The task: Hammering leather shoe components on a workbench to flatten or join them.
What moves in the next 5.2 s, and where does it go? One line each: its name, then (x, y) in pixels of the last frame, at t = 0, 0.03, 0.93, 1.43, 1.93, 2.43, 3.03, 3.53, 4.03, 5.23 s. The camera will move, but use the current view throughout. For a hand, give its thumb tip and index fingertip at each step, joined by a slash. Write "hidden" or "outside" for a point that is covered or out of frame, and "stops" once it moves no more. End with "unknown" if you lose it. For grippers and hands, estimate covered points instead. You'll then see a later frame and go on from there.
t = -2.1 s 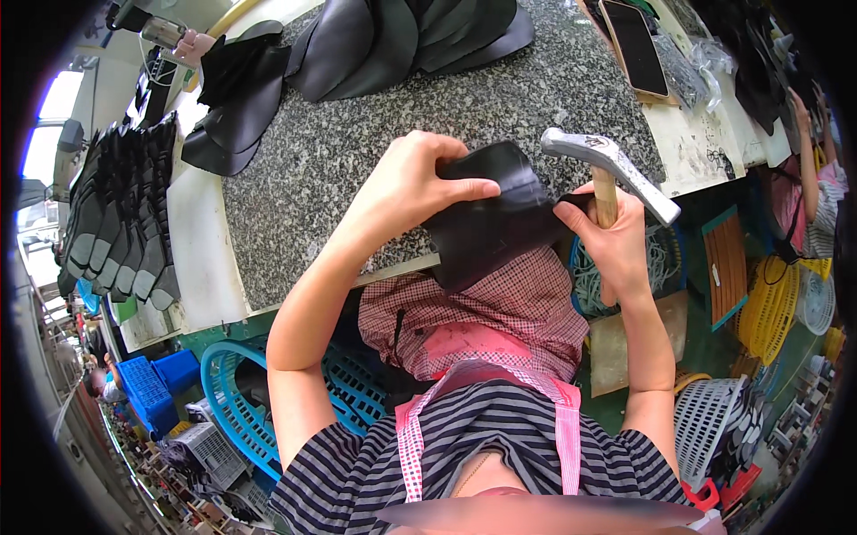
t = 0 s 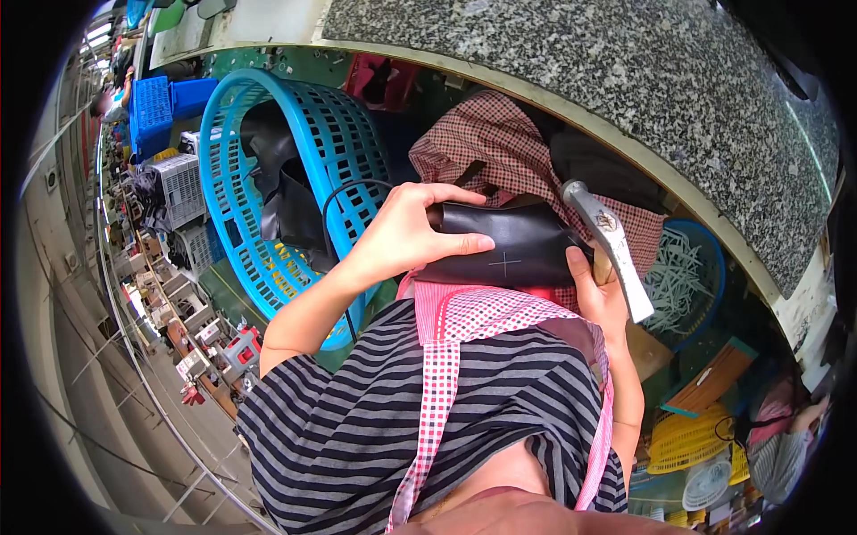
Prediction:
metal hammer with wooden handle: (604, 251) (605, 253) (605, 266) (615, 272) (617, 272) (617, 279) (622, 285) (622, 282) (667, 313) (705, 345)
black leather shoe upper: (501, 245) (502, 245) (507, 245) (512, 251) (516, 259) (518, 261) (525, 254) (529, 231) (589, 285) (625, 300)
left hand: (484, 246)/(482, 202) (486, 245)/(484, 207) (488, 226)/(490, 210) (492, 227)/(500, 187) (478, 230)/(493, 218) (489, 223)/(503, 215) (511, 213)/(517, 205) (525, 201)/(519, 140) (599, 272)/(608, 264) (657, 287)/(667, 277)
right hand: (570, 246)/(577, 238) (570, 249)/(577, 241) (558, 271)/(576, 260) (572, 272)/(580, 277) (576, 274)/(596, 243) (576, 282)/(597, 251) (589, 281)/(599, 272) (577, 280)/(594, 281) (635, 318)/(632, 299) (675, 342)/(678, 315)

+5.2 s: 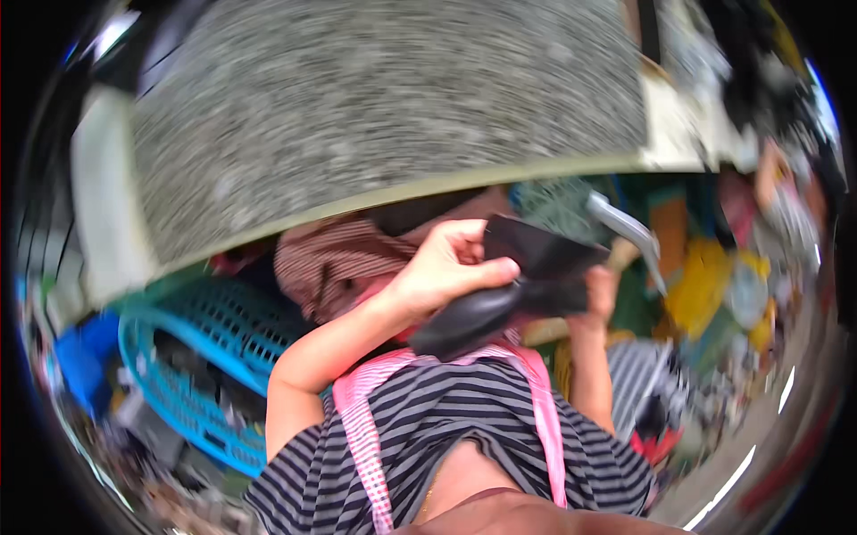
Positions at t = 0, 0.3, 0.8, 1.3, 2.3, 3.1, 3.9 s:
metal hammer with wooden handle: (624, 249) (637, 228) (592, 178) (484, 10) (624, 164) (573, 176) (616, 134)
black leather shoe upper: (516, 284) (185, 296) hidden hidden hidden hidden hidden
black leather shoe upper: hidden hidden (155, 8) outside (415, 113) (474, 155) (480, 156)
left hand: (518, 267)/(526, 248) (149, 338)/(161, 334) (114, 296)/(78, 312) unknown
right hand: (593, 271)/(582, 246) (646, 218)/(624, 234) (591, 201)/(560, 201) (475, 18)/(465, 65) (629, 191)/(583, 192) (570, 204)/(565, 192) (621, 169)/(607, 145)

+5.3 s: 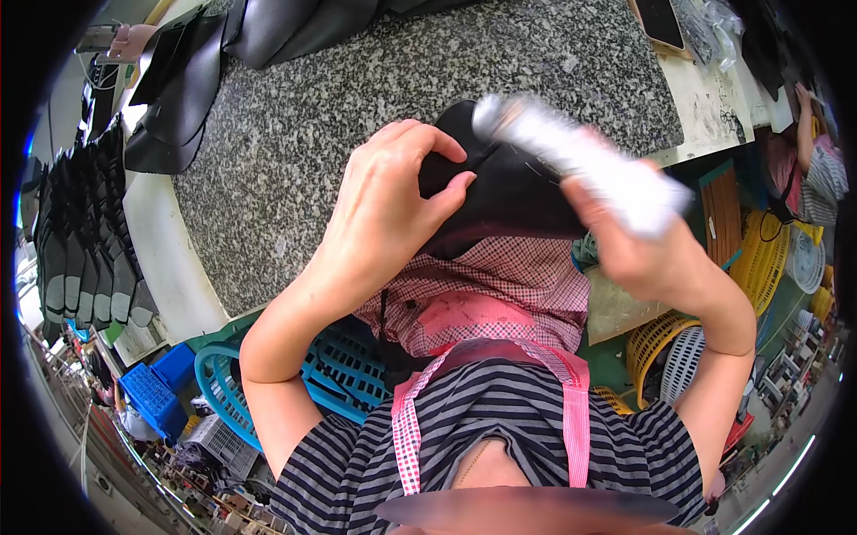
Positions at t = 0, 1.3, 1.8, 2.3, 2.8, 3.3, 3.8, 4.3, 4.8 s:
metal hammer with wooden handle: (578, 160) (536, 190) (520, 206) (528, 197) (558, 170) (525, 178) (560, 141) stops
black leather shoe upper: (493, 187) (462, 187) (460, 188) (457, 189) (462, 190) (462, 189) (513, 165) (509, 164) (505, 164)
left hand: (461, 181)/(449, 155) (426, 202)/(422, 182) (429, 192)/(422, 170) (410, 203)/(411, 187) (414, 201)/(408, 180) (420, 197)/(416, 179) (465, 183)/(459, 170) (444, 180)/(445, 160) (439, 166)/(441, 151)
right hand: (579, 196)/(570, 176) (531, 222)/(518, 176) (544, 228)/(528, 195) (523, 236)/(511, 190) (568, 228)/(546, 196) (540, 204)/(540, 187) (563, 163)/(538, 135) (563, 166)/(533, 130) (558, 164)/(529, 130)

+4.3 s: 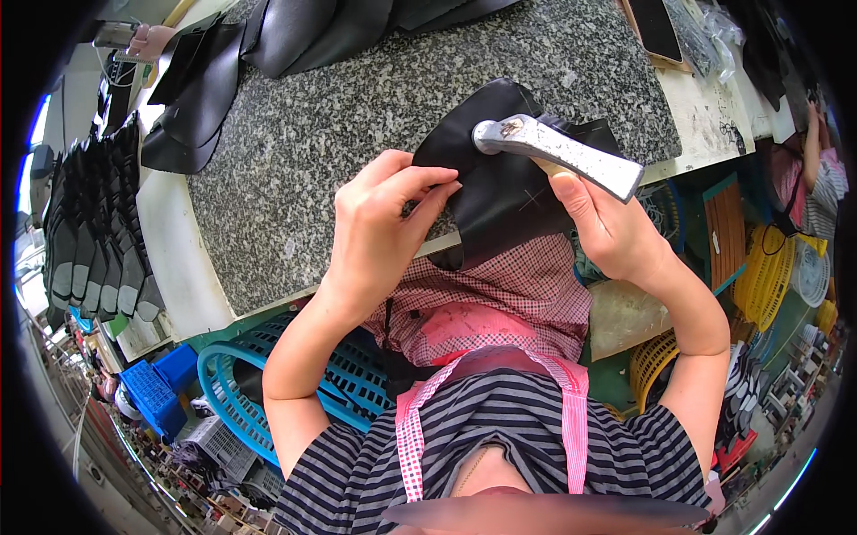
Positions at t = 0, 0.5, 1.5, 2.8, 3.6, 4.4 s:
metal hammer with wooden handle: (554, 154) (554, 153) (566, 158) (539, 172) (535, 184) (556, 214)
left hand: (445, 191)/(446, 172) (440, 178)/(442, 164) (448, 184)/(436, 157) (431, 171)/(437, 157) (434, 170)/(434, 153) (453, 151)/(454, 139)
right hand: (556, 177)/(528, 144) (552, 176)/(525, 144) (566, 197)/(545, 170) (538, 193)/(537, 184) (535, 199)/(534, 180) (566, 236)/(564, 221)

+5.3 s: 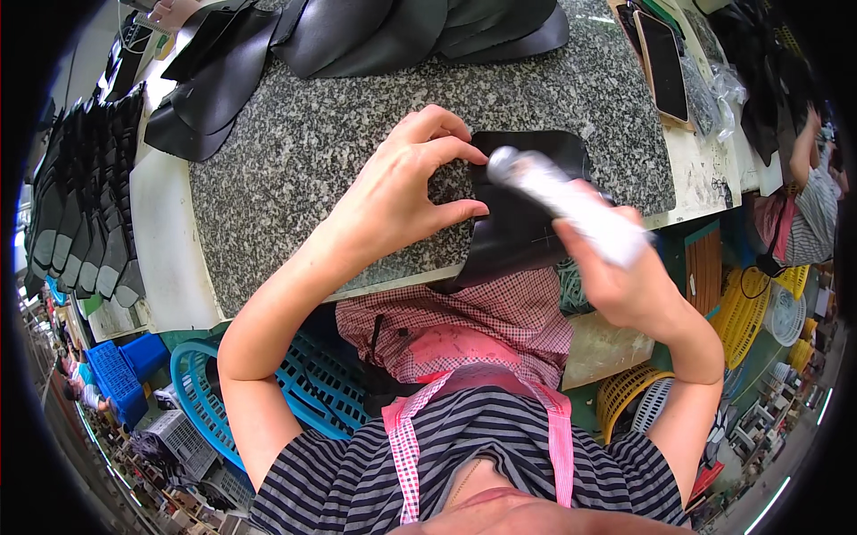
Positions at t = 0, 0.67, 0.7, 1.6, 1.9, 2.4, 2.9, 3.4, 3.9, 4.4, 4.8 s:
metal hammer with wooden handle: (565, 201) (583, 200) (614, 205) (656, 259) (653, 307) (648, 332) (647, 321) (641, 317) (651, 298) (626, 287) (606, 285)
black leather shoe upper: (528, 205) (518, 207) (524, 208) (570, 241) (575, 300) (565, 330) (565, 328) (561, 327) (386, 354) hidden hidden
black leather shoe upper: hidden hidden hidden hidden hidden hidden hidden hidden hidden (210, 86) (227, 67)
left hand: (475, 205)/(481, 155) (471, 208)/(476, 153) (471, 209)/(476, 154) (596, 192)/(587, 212) (593, 263)/(590, 281) (577, 286)/(581, 309) (554, 304)/(563, 315) (554, 294)/(564, 311) (351, 386)/(333, 370) (201, 379)/(165, 390) (201, 42)/(174, 31)
right hand: (573, 237)/(570, 216) (575, 229)/(580, 208) (591, 233)/(597, 204) (609, 266)/(618, 263) (602, 316)/(618, 308) (607, 339)/(619, 328) (607, 323)/(619, 318) (601, 320)/(615, 318) (622, 298)/(624, 298) (592, 289)/(600, 290) (562, 307)/(582, 318)

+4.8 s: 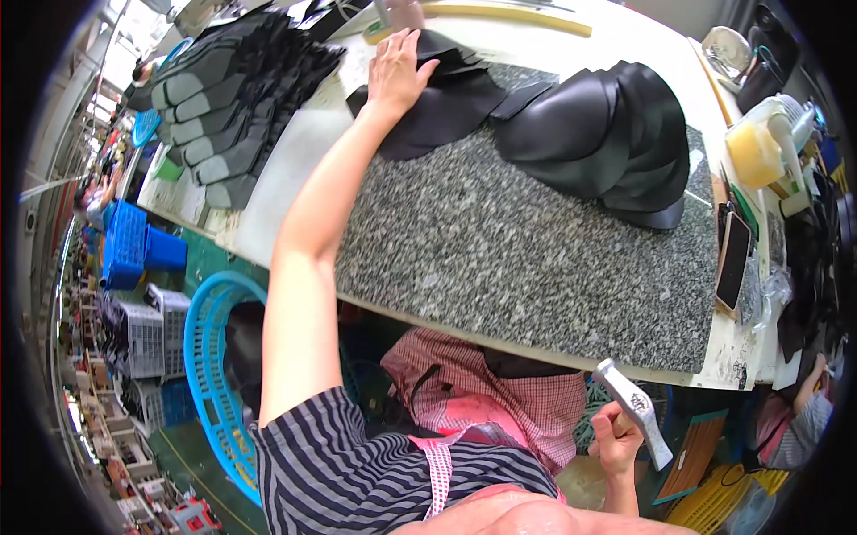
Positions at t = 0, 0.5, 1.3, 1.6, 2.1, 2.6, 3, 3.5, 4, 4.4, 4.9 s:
metal hammer with wooden handle: (631, 412) (661, 395) (642, 246) (628, 258) (687, 338) (667, 375) (640, 376) (643, 376) (649, 352) (648, 345) (656, 350)
black leather shoe upper: (435, 94) (533, 152) (529, 252) (539, 281) (588, 342) (574, 346) (563, 352) (561, 347) (560, 349) (568, 344) (567, 345)
black leather shoe upper: hidden (546, 176) (533, 293) (538, 315) (441, 143) (420, 145) stops
left hand: (433, 59)/(418, 32) (459, 109)/(500, 116) (515, 213)/(519, 219) (546, 234)/(556, 239) (496, 160)/(485, 94) (594, 315)/(587, 300) (591, 333)/(598, 322) (602, 322)/(604, 303) (598, 321)/(599, 303) (588, 326)/(593, 302) (588, 325)/(592, 305)
right hand: (592, 418)/(601, 432) (630, 392)/(631, 403) (586, 272)/(606, 244) (582, 273)/(594, 256) (637, 338)/(651, 352) (662, 382)/(641, 388) (634, 398)/(632, 382) (640, 392)/(639, 387) (649, 368)/(645, 369) (649, 360)/(643, 355) (645, 359)/(639, 361)

